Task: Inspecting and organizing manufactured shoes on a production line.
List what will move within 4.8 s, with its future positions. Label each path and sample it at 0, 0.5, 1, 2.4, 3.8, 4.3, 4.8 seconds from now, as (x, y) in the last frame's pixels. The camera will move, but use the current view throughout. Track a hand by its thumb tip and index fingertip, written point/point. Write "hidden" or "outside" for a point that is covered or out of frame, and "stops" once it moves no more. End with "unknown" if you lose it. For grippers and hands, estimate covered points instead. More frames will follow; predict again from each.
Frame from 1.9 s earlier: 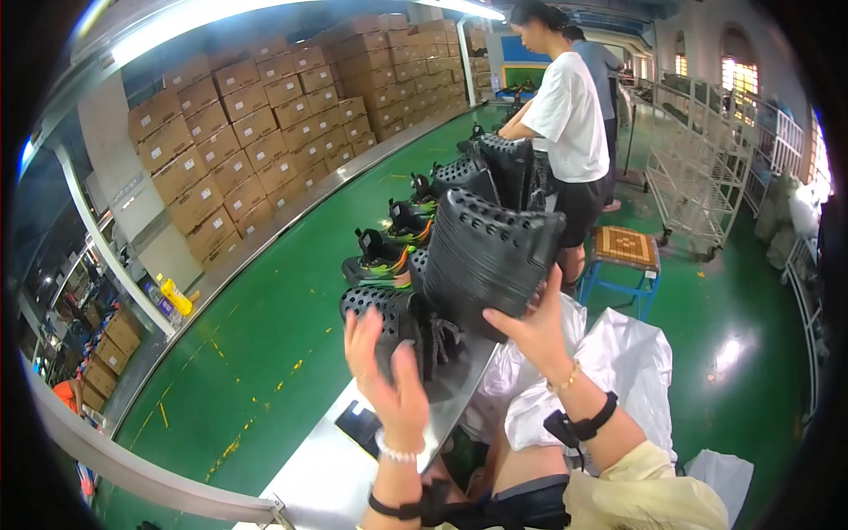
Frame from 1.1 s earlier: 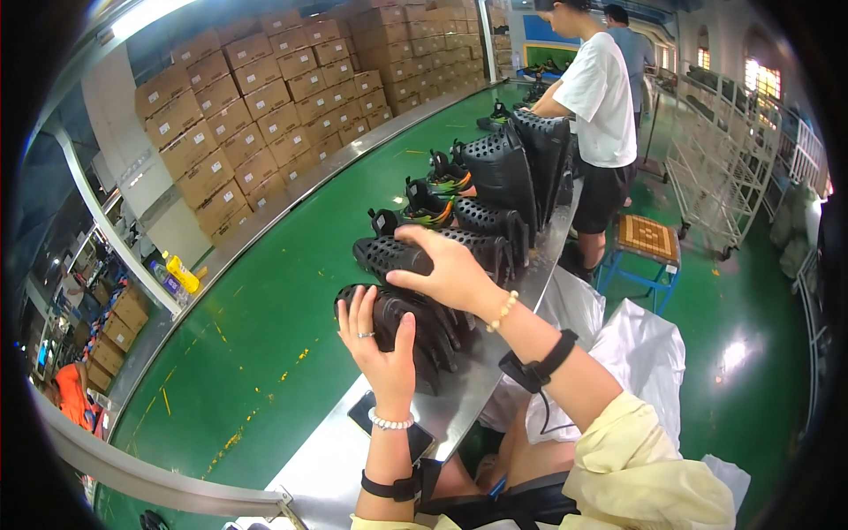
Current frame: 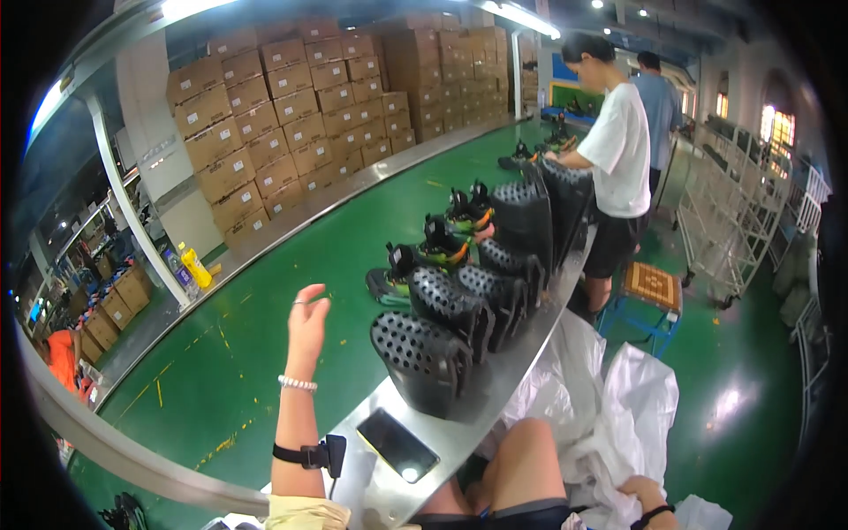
black sneaker with orange and green sole: (390, 284) (399, 277) (357, 295) (285, 406) (289, 403) (286, 408) (273, 406)
black sneaker with orange and green sole: (408, 260) (443, 247) (398, 270) (295, 392) stops
black perforated shoe insert: hidden hidden hidden hidden (425, 300) (451, 297) (421, 264)
left hand: (324, 300)/(322, 285) (464, 267)/(453, 246) (419, 295)/(397, 302) (280, 382)/(280, 380) (299, 397)/(276, 386) (268, 406)/(268, 402) (279, 402)/(257, 398)
right hand: (619, 483)/(626, 488) (613, 441)/(614, 454) (598, 356)/(597, 363) (283, 402)/(297, 389) (470, 291)/(472, 250) (471, 329)/(483, 290) (444, 307)/(457, 263)

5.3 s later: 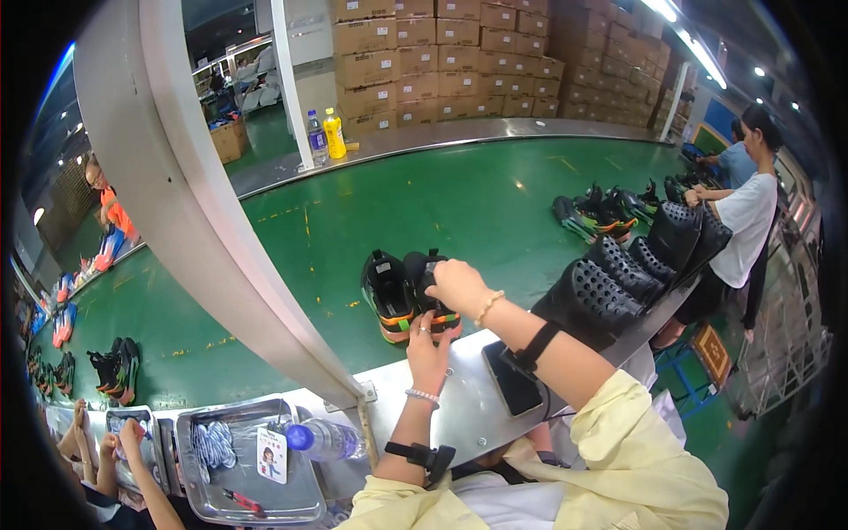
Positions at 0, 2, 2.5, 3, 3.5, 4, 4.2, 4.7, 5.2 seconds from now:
black sneaker with orange and green sole: (388, 297) (356, 300) (324, 302) stops
black sneaker with orange and green sole: (431, 295) (348, 303) stops
black sneaker with orange and green sole: (580, 220) (580, 220) (580, 220) (580, 220) (559, 214) (514, 225) (465, 253) (443, 284) (435, 285)
black sneaker with orange and green sole: (606, 211) (606, 211) (606, 211) (606, 211) (601, 218) (559, 231) (519, 247) (476, 270) (476, 270)
black perforated shoe insert: (603, 291) (603, 291) (603, 291) (603, 291) (603, 291) (603, 291) (603, 291) (598, 295) (483, 276)
left hand: (447, 331)/(433, 314) (415, 326)/(388, 304) (450, 326)/(427, 301) (562, 222)/(562, 202) (597, 235)/(600, 218) (546, 269)/(533, 256) (506, 290)/(490, 277) (466, 314)/(448, 306) (444, 318)/(428, 303)
right hand: (430, 292)/(442, 285) (589, 514)/(573, 507) (686, 517)/(674, 515) (588, 386)/(587, 399) (573, 388)/(570, 397) (587, 374)/(585, 382) (640, 360)/(645, 364) (606, 329)/(640, 318) (500, 300)/(526, 281)

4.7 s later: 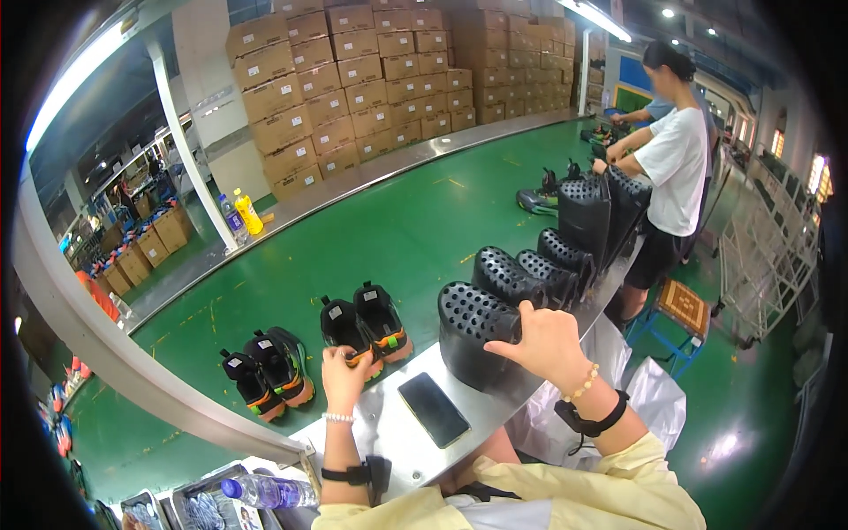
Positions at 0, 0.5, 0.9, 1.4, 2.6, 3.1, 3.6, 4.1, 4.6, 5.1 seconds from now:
black sneaker with orange and green sole: (344, 335) (329, 340) (313, 350) (319, 340) (323, 345) (320, 347) (317, 352) (281, 350) (235, 359) (235, 359)
black sneaker with orange and green sole: (382, 321) (382, 321) (382, 321) (382, 321) (382, 321) (382, 321) (382, 321) (382, 321) (341, 340) (338, 342)
black perforated shoe insert: (477, 313) (354, 326) (327, 334) (341, 323) hidden hidden hidden hidden hidden hidden
black perforated shoe insert: hidden hidden hidden hidden (499, 268) (499, 268) (511, 273) (472, 242) (326, 329) (329, 330)
left hand: (368, 358)/(353, 354) (353, 366)/(337, 355) (352, 373)/(333, 361) (334, 339)/(318, 332) (337, 343)/(321, 330) (325, 351)/(311, 343) (329, 350)/(308, 342) (331, 362)/(337, 366) (364, 369)/(348, 357) (362, 371)/(347, 359)
right hand: (489, 347)/(532, 323) (370, 346)/(390, 322) (353, 360)/(371, 339) (340, 344)/(357, 330) (371, 377)/(365, 351) (529, 290)/(536, 267) (530, 305)/(544, 268) (507, 286)/(524, 245) (338, 344)/(346, 330) (341, 349)/(349, 333)

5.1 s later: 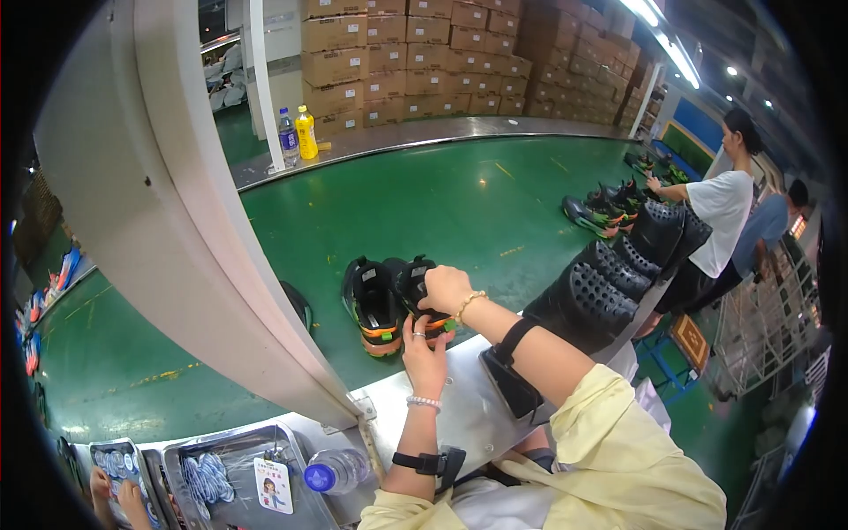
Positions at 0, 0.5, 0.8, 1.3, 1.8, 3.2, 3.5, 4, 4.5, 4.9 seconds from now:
black sneaker with orange and green sole: (419, 298) (412, 293) (403, 289) (382, 292) (392, 316) (356, 342) stops
left hand: (445, 335)/(429, 319) (443, 335)/(427, 320) (437, 338)/(421, 321) (424, 338)/(403, 324) (417, 351)/(397, 337) (497, 509)/(514, 479) (508, 498)/(531, 476) (540, 441)/(545, 436) (517, 391)/(518, 361) (506, 384)/(512, 354)
right hand: (424, 306)/(435, 290) (422, 297)/(424, 295) (414, 300)/(416, 296) (387, 301)/(390, 296) (385, 313)/(391, 298) (487, 500)/(481, 468) (495, 503)/(501, 469) (512, 473)/(515, 435) (609, 457)/(615, 394) (559, 496)/(537, 470)

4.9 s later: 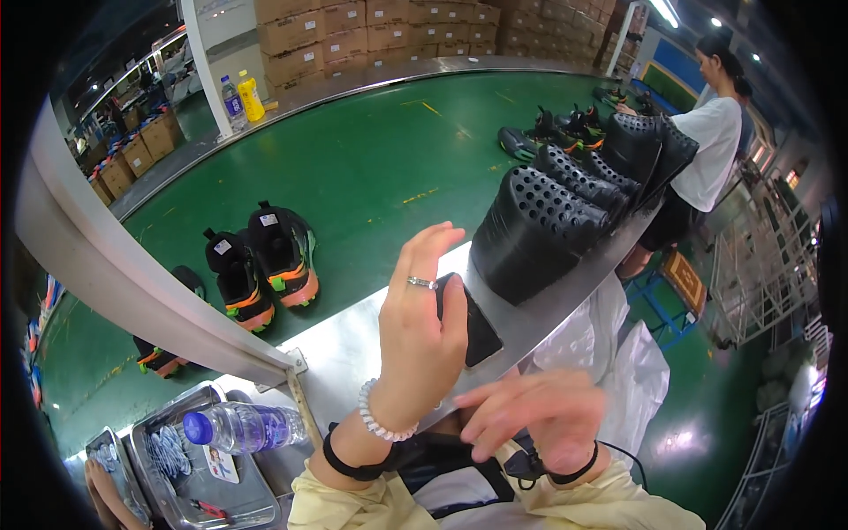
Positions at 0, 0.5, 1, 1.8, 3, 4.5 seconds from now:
left hand: (454, 280)/(456, 235) (455, 281)/(466, 235) (480, 284)/(487, 247) (492, 287)/(499, 254) (581, 363)/(578, 348) (591, 355)/(600, 343)
right hand: (543, 442)/(502, 399) (504, 453)/(481, 417) (580, 415)/(527, 378) (564, 455)/(508, 437) (654, 284)/(638, 345) (678, 285)/(659, 348)

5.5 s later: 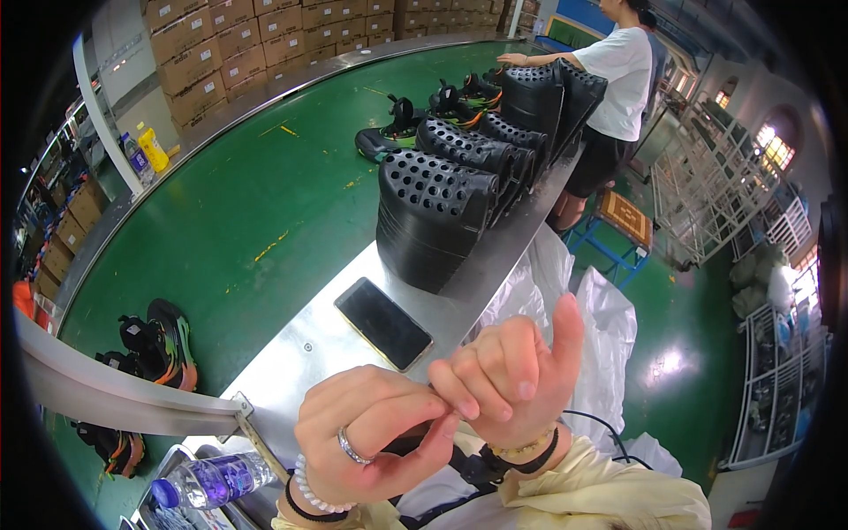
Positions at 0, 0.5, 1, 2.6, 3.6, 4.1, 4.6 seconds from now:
left hand: (445, 410)/(438, 406) (436, 389)/(429, 381) (421, 359)/(413, 350) (382, 356)/(340, 291) (379, 374)/(331, 323) (380, 382)/(336, 333) (250, 281)/(242, 280)
right hand: (576, 285)/(536, 394) (568, 281)/(531, 376) outside/(473, 473) (557, 468)/(456, 447) (515, 485)/(443, 457) (509, 485)/(440, 458) (524, 457)/(442, 442)

